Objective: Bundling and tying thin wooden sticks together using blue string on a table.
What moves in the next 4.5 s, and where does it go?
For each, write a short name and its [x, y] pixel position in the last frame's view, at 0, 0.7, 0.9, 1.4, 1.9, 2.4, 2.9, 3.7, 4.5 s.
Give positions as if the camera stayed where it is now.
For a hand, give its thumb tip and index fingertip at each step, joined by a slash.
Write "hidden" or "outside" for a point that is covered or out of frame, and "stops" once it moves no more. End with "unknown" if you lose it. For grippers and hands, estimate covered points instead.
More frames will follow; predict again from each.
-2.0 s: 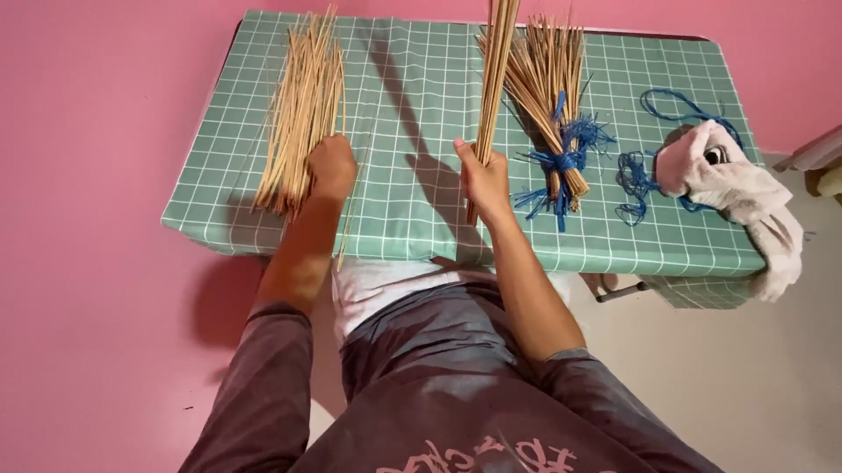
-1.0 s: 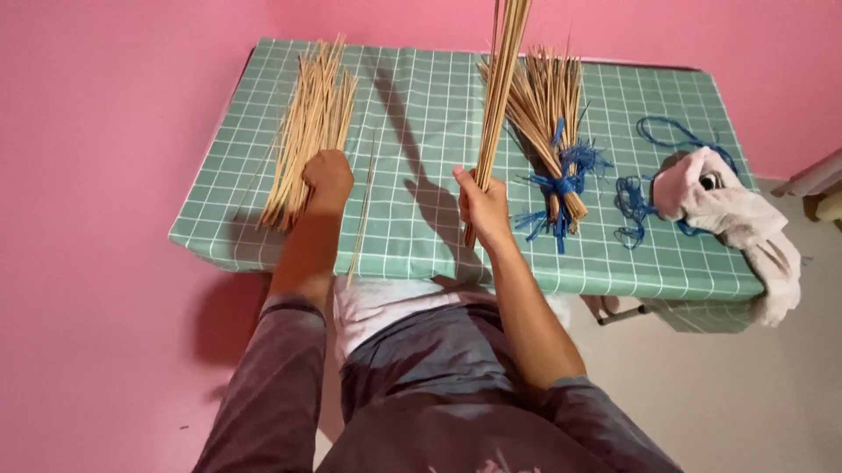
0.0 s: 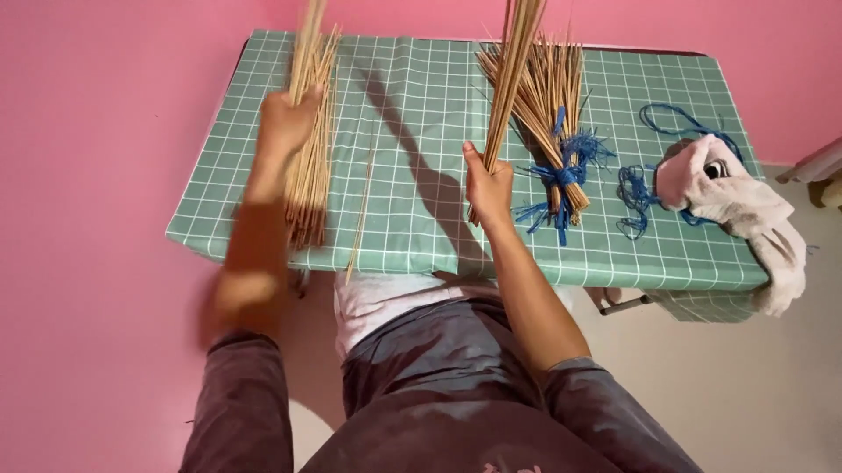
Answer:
thick bundle of wooden sticks: [508, 89] [501, 83] [497, 86] [502, 89] [492, 96] [499, 95] [496, 96] [497, 98] [486, 93]
small handful of thin sticks: [305, 59] [371, 90] [371, 93] [399, 94] [427, 109] stops
left hand: [319, 89]/[309, 118] [402, 136]/[405, 166] [403, 145]/[405, 171] [404, 144]/[413, 161] [439, 156]/[438, 155] [444, 159]/[443, 155] stops
right hand: [467, 146]/[472, 182] [458, 167]/[461, 190] [458, 167]/[462, 190] [459, 153]/[468, 179] [456, 154]/[455, 161] [457, 151]/[452, 154] stops

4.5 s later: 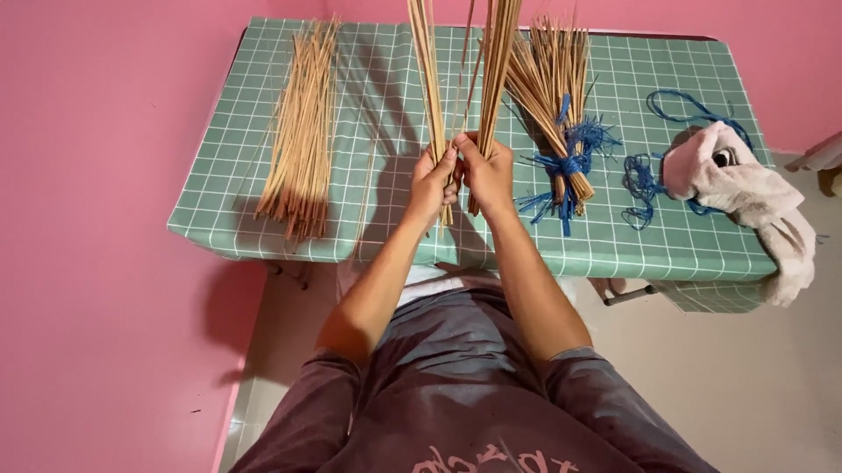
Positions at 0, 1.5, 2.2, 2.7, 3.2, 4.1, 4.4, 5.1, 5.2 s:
thick bundle of wooden sticks: [495, 81] [528, 93] [495, 94] [518, 96] [500, 96] [494, 98] [514, 100] [493, 103] [489, 103]
small handful of thin sticks: [432, 95] [431, 102] [442, 107] [441, 105] [429, 111] [440, 117] [426, 121] [434, 122] [437, 123]
left hand: [450, 150]/[455, 150] [443, 148]/[446, 150] [450, 151]/[454, 156] [446, 150]/[455, 150] [444, 150]/[446, 153] [452, 156]/[458, 162] [435, 157]/[447, 160] [443, 153]/[451, 143] [445, 155]/[451, 144]
right hand: [462, 136]/[456, 144] [496, 121]/[488, 128] [472, 130]/[466, 142] [489, 124]/[484, 141] [472, 132]/[471, 139] [464, 129]/[463, 143] [492, 124]/[483, 138] [466, 134]/[461, 146] [463, 134]/[457, 146]

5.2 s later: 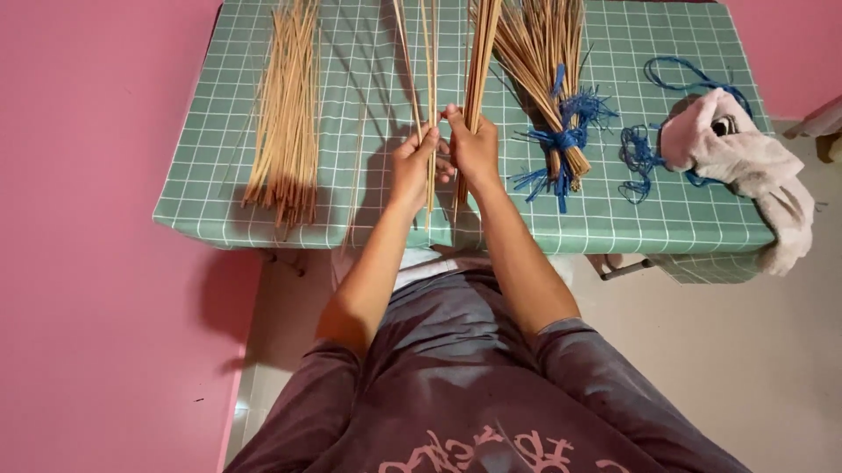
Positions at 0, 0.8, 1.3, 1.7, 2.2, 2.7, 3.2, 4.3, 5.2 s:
thick bundle of wooden sticks: [479, 72] [479, 68] [514, 74] [489, 72] [510, 58] [504, 60] [480, 68] [465, 72] [447, 73]
small handful of thin sticks: [424, 95] [418, 91] [412, 94] [431, 95] [403, 80] [270, 75] [287, 117] stops
left hand: [434, 131]/[441, 118] [431, 138]/[435, 123] [426, 130]/[431, 114] [450, 135]/[457, 122] [430, 133]/[439, 119] [327, 127]/[290, 113] [414, 148]/[370, 93] [496, 95]/[475, 119] [468, 96]/[459, 130]
right hand: [452, 107]/[447, 121] [460, 108]/[458, 119] [484, 94]/[482, 109] [447, 111]/[452, 113] [478, 92]/[467, 107] [457, 114]/[464, 142] [442, 138]/[446, 154] [442, 151]/[445, 160] [430, 159]/[434, 168]

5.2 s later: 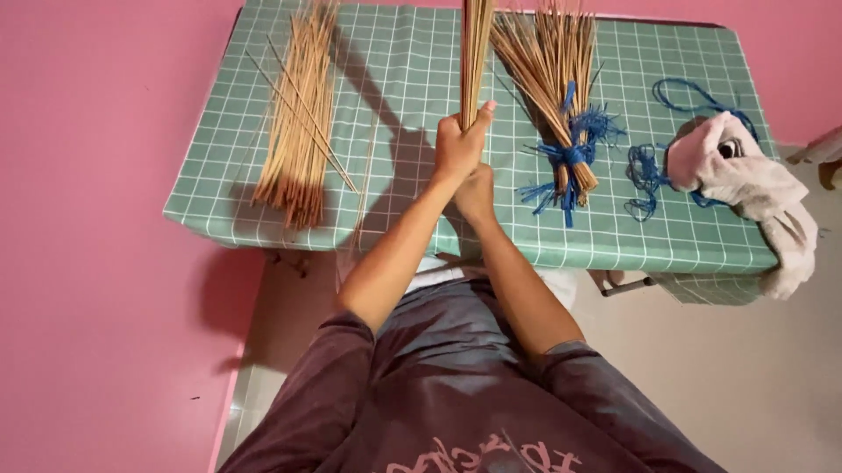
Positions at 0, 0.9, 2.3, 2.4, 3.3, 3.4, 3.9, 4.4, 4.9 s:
thick bundle of wooden sticks: [471, 81] [340, 96] [352, 134] [369, 136] [439, 122] [439, 124] [340, 91] [381, 104] [416, 125]
blue string: [645, 179] [645, 179] [628, 169] [647, 150] [546, 160] [529, 165] [537, 147] [552, 150] [543, 161]
left hand: [492, 105]/[480, 139] [473, 158]/[474, 147] [450, 135]/[449, 130] [462, 137]/[464, 115] [498, 136]/[526, 88] [511, 138]/[529, 114] [447, 97]/[452, 86] [502, 103]/[504, 32] [499, 141]/[502, 139]
right hand: [448, 166]/[451, 175] [471, 164]/[479, 160] [641, 174]/[666, 170] [663, 164]/[703, 143] [550, 122]/[552, 104] [541, 130]/[545, 112] [597, 148]/[605, 155] [580, 115]/[579, 111] [579, 122]/[575, 116]

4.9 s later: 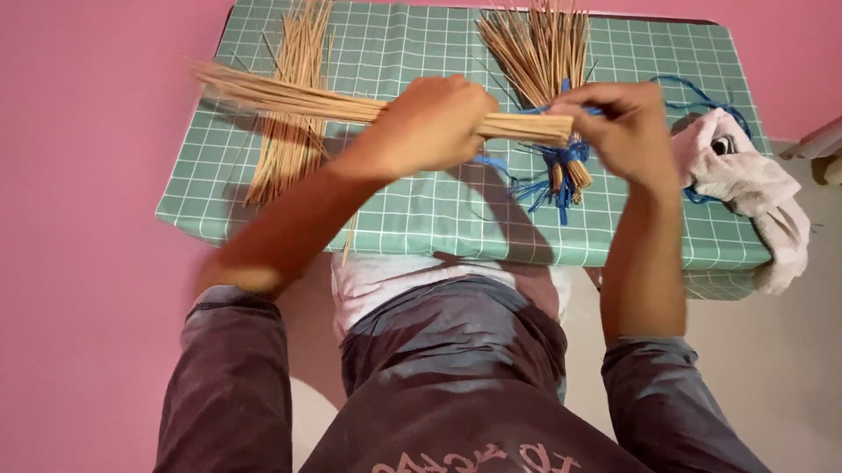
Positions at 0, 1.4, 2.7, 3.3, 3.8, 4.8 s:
thick bundle of wooden sticks: [382, 112] [334, 119] [343, 137] [337, 134] [338, 132] [327, 116]
blue string: [516, 151] [496, 149] [483, 157] [473, 151] [485, 164] [485, 142]
left hand: [471, 130]/[475, 128] [502, 186]/[481, 97] [471, 176]/[452, 161] [456, 133]/[452, 124] [461, 173]/[463, 155] [460, 144]/[455, 133]
right hand: [558, 111]/[554, 104] [505, 133]/[504, 122] [492, 145]/[487, 135] [476, 165]/[476, 154] [494, 145]/[494, 131] [497, 120]/[489, 113]

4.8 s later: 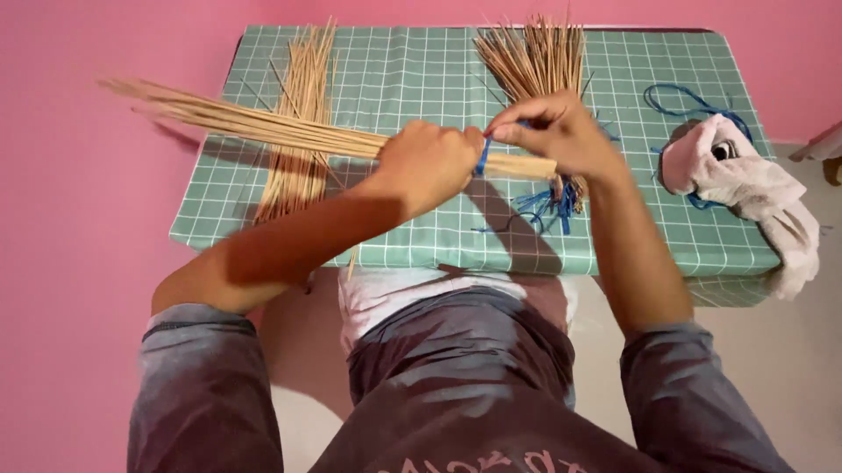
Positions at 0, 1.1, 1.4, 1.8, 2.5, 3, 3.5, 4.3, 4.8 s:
thick bundle of wooden sticks: [335, 138] [344, 135] [302, 124] [306, 132] [338, 124] [337, 106] [332, 118] [344, 146] [347, 153]
blue string: [484, 158] [489, 153] [460, 134] [466, 148] [473, 153] [416, 112] [424, 100] [483, 188] [482, 181]
left hand: [461, 160]/[457, 150] [463, 153]/[460, 141] [436, 118]/[432, 115] [441, 146]/[438, 147] [457, 150]/[453, 131] [422, 116]/[462, 74] [423, 106]/[454, 80] [454, 186]/[464, 162] [457, 190]/[467, 152]
right hand: [496, 136]/[489, 130] [500, 129]/[495, 128] [461, 170]/[457, 166] [496, 122]/[493, 116] [525, 117]/[518, 119] [551, 159]/[545, 150] [533, 140]/[525, 89] [489, 151]/[484, 144] [490, 152]/[490, 148]

